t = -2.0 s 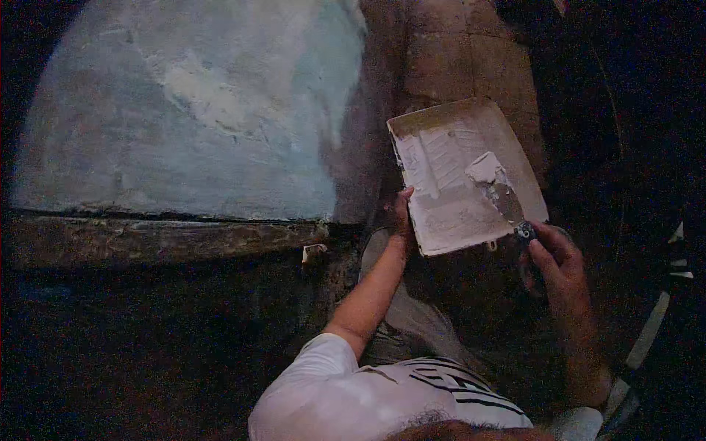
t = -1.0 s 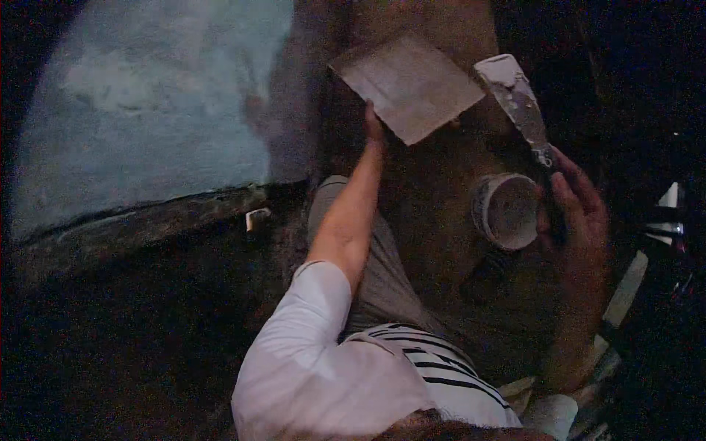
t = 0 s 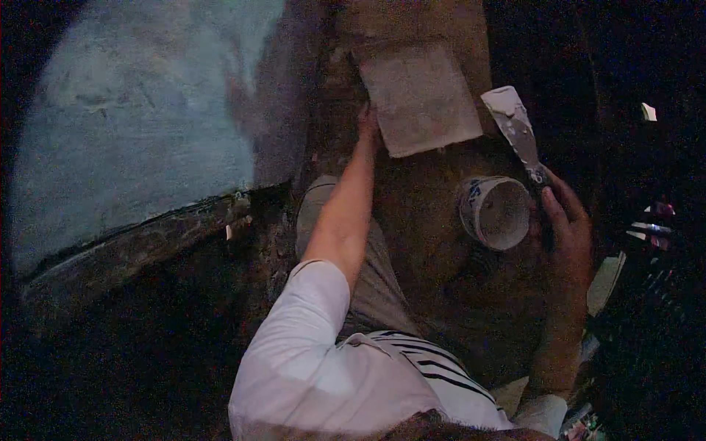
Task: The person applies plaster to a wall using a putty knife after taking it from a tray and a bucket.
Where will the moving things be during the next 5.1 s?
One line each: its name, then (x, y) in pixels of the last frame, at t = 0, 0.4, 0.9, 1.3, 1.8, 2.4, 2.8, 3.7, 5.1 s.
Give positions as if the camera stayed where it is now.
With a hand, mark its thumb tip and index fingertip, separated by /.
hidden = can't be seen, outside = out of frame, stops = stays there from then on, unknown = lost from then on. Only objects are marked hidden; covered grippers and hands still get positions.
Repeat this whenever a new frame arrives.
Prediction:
putty knife with dark handle: (526, 152) (527, 148) (465, 118) (420, 126) (415, 136) (411, 141) (414, 136) (417, 134) (422, 135)
left hand: (373, 99)/(374, 101) (360, 93)/(366, 95) (350, 108)/(355, 107) (362, 140)/(358, 139) (371, 153)/(367, 148) (379, 152)/(378, 144) (379, 150)/(377, 145) (384, 152)/(381, 147) (386, 155)/(381, 143)
right hand: (546, 188)/(539, 176) (548, 186)/(544, 166) (483, 123)/(486, 116) (437, 121)/(434, 116) (425, 133)/(425, 128) (425, 142)/(423, 136) (428, 139)/(426, 133) (429, 135)/(423, 128) (436, 139)/(429, 127)

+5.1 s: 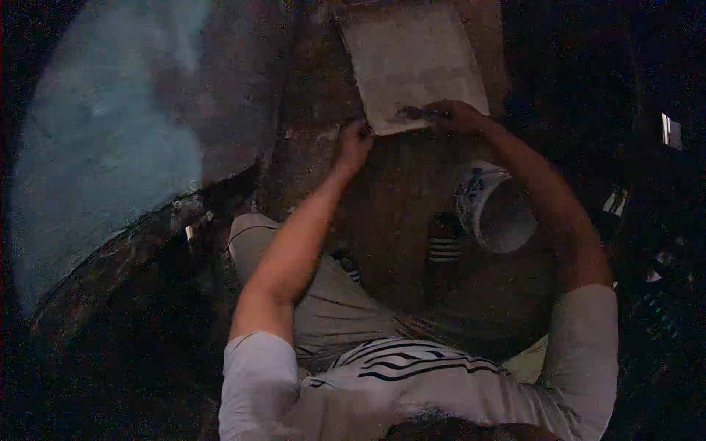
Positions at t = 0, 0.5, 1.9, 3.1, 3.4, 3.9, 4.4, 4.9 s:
putty knife with dark handle: (417, 112) (412, 116) (407, 105) (449, 119) (462, 114) (464, 98) (479, 48) hidden
left hand: (374, 134)/(369, 120) (373, 129)/(363, 119) (376, 130)/(366, 117) (391, 140)/(384, 125) (388, 131)/(381, 119) unknown
right hand: (433, 119)/(427, 104) (430, 120)/(424, 110) (422, 108)/(414, 99) (460, 127)/(456, 117) (470, 117)/(468, 112) (486, 104)/(477, 103) (540, 94)/(505, 74) (669, 272)/(603, 151)

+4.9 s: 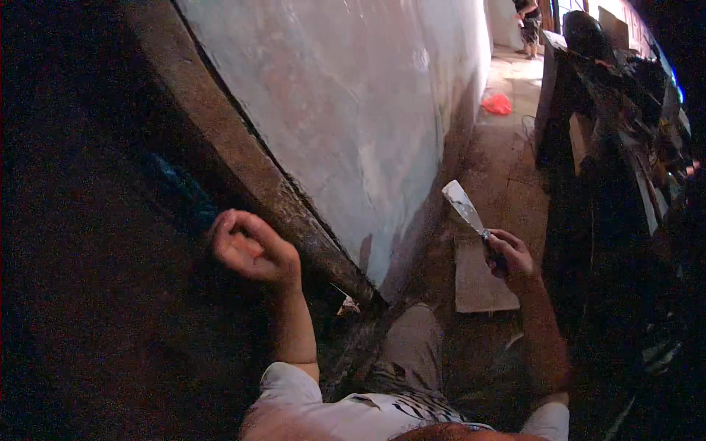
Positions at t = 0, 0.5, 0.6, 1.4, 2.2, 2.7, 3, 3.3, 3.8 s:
putty knife with dark handle: (474, 220) (462, 228) (461, 229) (457, 226) (441, 230) (440, 231) (435, 230) (430, 232) (427, 235)
left hand: (247, 215)/(225, 211) (239, 198)/(211, 202) (230, 193)/(201, 199) (190, 194)/(163, 203) (197, 222)/(155, 231) (196, 222)/(156, 228) (188, 225)/(150, 230) (180, 222)/(147, 227) (176, 226)/(141, 230)
right hand: (491, 234)/(484, 232) (475, 240)/(467, 241) (473, 240)/(465, 241) (465, 236)/(459, 237) (444, 248)/(445, 239) (438, 248)/(441, 238) (434, 249)/(436, 238) (426, 252)/(433, 236) (426, 265)/(431, 245)

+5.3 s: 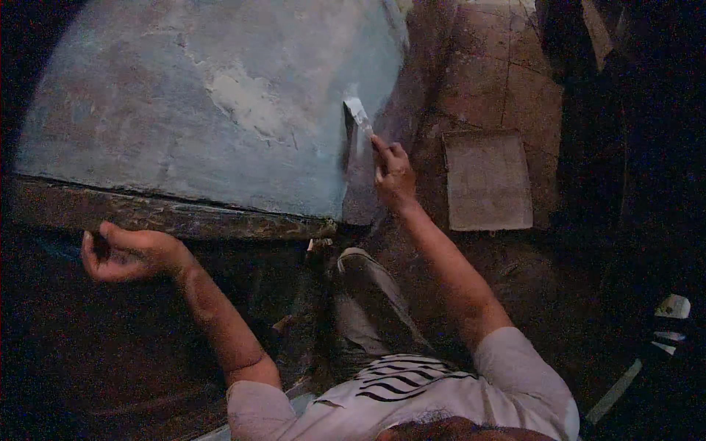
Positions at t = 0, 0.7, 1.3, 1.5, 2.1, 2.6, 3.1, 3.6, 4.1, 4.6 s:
putty knife with dark handle: (365, 126) (365, 116) (376, 144) (389, 140) (371, 123) (375, 134) (392, 153) (400, 137) (397, 122) (393, 120)
left hand: (102, 218)/(92, 232) (102, 216)/(91, 231) (104, 214)/(90, 232) (104, 213)/(91, 230) (106, 215)/(94, 227) (108, 204)/(96, 221) (119, 187)/(107, 201) (114, 190)/(99, 212) (107, 194)/(99, 211) (104, 199)/(95, 217)
right hand: (382, 150)/(376, 127) (378, 152)/(375, 128) (378, 162)/(380, 147) (392, 156)/(392, 148) (379, 143)/(382, 131) (387, 147)/(382, 139) (397, 156)/(391, 151) (397, 149)/(398, 143) (392, 130)/(398, 123) (387, 129)/(394, 123)

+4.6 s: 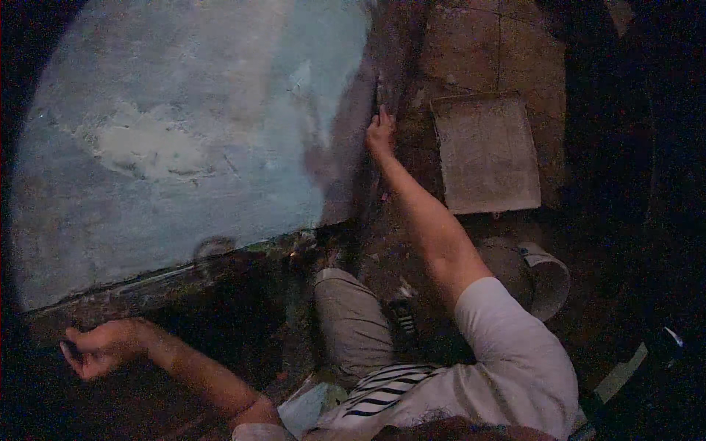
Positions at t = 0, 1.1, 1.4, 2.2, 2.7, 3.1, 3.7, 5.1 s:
putty knife with dark handle: (381, 99) (376, 112) (385, 104) (380, 119) (385, 107) (384, 114) (392, 106) (389, 112)
left hand: (67, 326)/(69, 342) (62, 315)/(66, 331) (62, 311)/(64, 330) (62, 315)/(65, 334) (61, 313)/(64, 333) (62, 316)/(62, 332) (61, 315)/(64, 330) (61, 309)/(64, 329)
right hand: (373, 112)/(381, 102) (372, 132)/(374, 117) (382, 116)/(390, 105) (374, 124)/(378, 112) (378, 119)/(383, 108) (379, 125)/(383, 117) (386, 111)/(397, 100) (385, 127)/(390, 111)

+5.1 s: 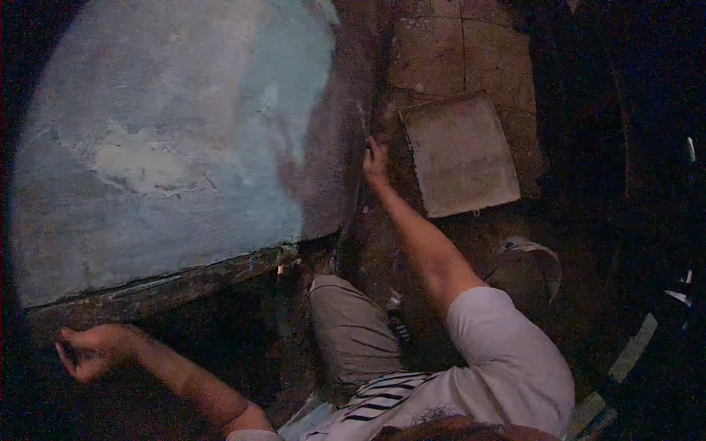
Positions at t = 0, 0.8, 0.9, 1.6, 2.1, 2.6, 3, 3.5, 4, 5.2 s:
putty knife with dark handle: (365, 129) (358, 134) (360, 133) (351, 126) (382, 112) (410, 93) (423, 108) (427, 124) (421, 130) (442, 134)
right hand: (362, 144)/(366, 128) (356, 141)/(358, 127) (357, 139)/(361, 126) (353, 146)/(355, 133) (384, 125)/(389, 122) (415, 114)/(418, 112) (423, 121)/(428, 115) (432, 131)/(432, 134) (430, 139)/(432, 137) (447, 140)/(453, 140)

